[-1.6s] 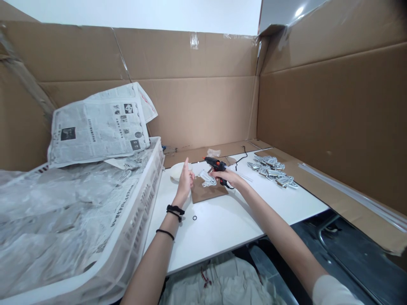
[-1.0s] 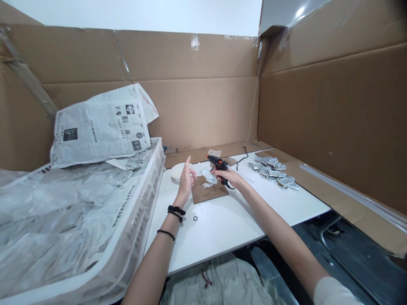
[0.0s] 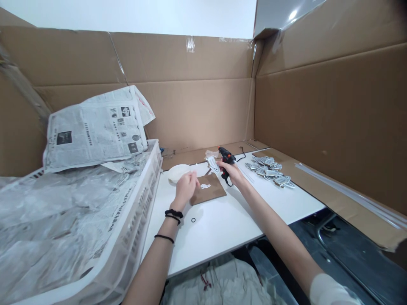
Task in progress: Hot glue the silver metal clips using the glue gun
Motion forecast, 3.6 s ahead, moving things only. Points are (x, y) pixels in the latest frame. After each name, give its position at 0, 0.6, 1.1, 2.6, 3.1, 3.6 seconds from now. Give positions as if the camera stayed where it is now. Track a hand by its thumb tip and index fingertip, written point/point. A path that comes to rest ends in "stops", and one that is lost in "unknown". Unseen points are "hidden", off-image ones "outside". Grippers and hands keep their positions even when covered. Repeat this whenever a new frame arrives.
black hot glue gun: (227, 158) (225, 157) (228, 155) (238, 158) (234, 160) (233, 162)
silver metal clip: (213, 164) (211, 164) (214, 160) (223, 164) (220, 166) (219, 168)
left hand: (196, 171)/(200, 182) (193, 167)/(200, 164) (201, 170)/(209, 179) unknown
right hand: (216, 162)/(221, 163) (215, 163)/(220, 163) (219, 159)/(223, 162) (228, 163)/(231, 164) (225, 166)/(229, 166) (225, 169)/(228, 168)

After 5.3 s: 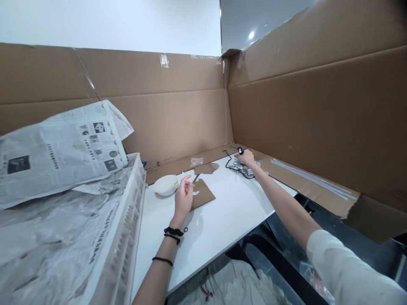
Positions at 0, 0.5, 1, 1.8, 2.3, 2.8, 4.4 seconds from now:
black hot glue gun: (241, 152) (230, 149) (213, 162) (213, 163) (213, 164) (211, 166) (215, 163)
left hand: (192, 186)/(191, 178) (164, 175)/(184, 174) (164, 179)/(170, 183) (165, 181)/(163, 180) (180, 193)/(174, 211) (150, 178)/(163, 168) unknown
right hand: (239, 160)/(239, 158) (221, 153)/(224, 158) (206, 165)/(209, 170) (207, 168)/(211, 173) (206, 167)/(211, 173) (204, 171)/(207, 175) (208, 167)/(209, 173)

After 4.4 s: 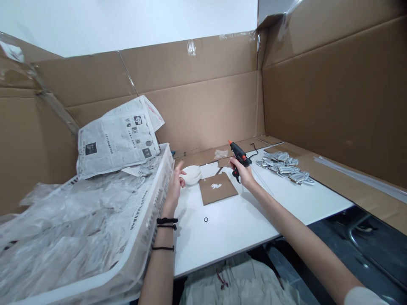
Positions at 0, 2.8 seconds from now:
black hot glue gun: (240, 155) (250, 155)
right hand: (231, 158)/(232, 165) (240, 160)/(243, 162)

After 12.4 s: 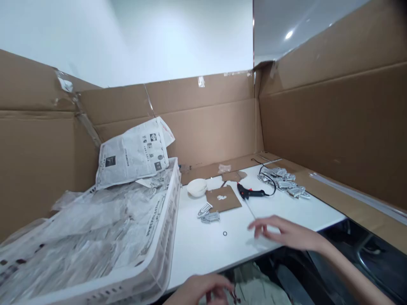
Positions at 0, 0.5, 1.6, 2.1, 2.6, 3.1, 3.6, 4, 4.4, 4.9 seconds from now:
black hot glue gun: (247, 192) (247, 192) (247, 192) (247, 192) (247, 192) (247, 192) (244, 192) (245, 183) (227, 177) (224, 183)
silver metal clip: (205, 209) (207, 205) (213, 181) (218, 185) (220, 186) (218, 185) (216, 186) (214, 184) (212, 185) (207, 181)
left hand: (222, 297)/(230, 287) (209, 222)/(212, 215) (215, 185)/(213, 182) (218, 192)/(221, 187) (221, 190)/(220, 191) (219, 190)/(217, 192) (221, 186)/(218, 189) (216, 184)/(215, 187) (214, 184)/(214, 187) (212, 181)/(210, 182)
right hand: (262, 229)/(247, 227) (216, 183)/(212, 182) (220, 176)/(222, 179) (222, 183)/(221, 185) (221, 184)/(220, 186) (220, 188)/(220, 184) (253, 190)/(247, 184) (245, 188)/(247, 186) (227, 175)/(226, 185) (223, 185)/(225, 189)

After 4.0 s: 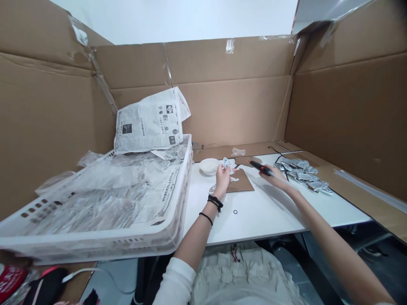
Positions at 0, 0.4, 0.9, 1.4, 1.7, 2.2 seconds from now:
black hot glue gun: (262, 169) (247, 159) (242, 164) stops
right hand: (260, 174)/(262, 173) (246, 157)/(242, 168) (239, 168)/(240, 172) (239, 167)/(238, 170) (240, 166)/(240, 173) (240, 165)/(244, 174)

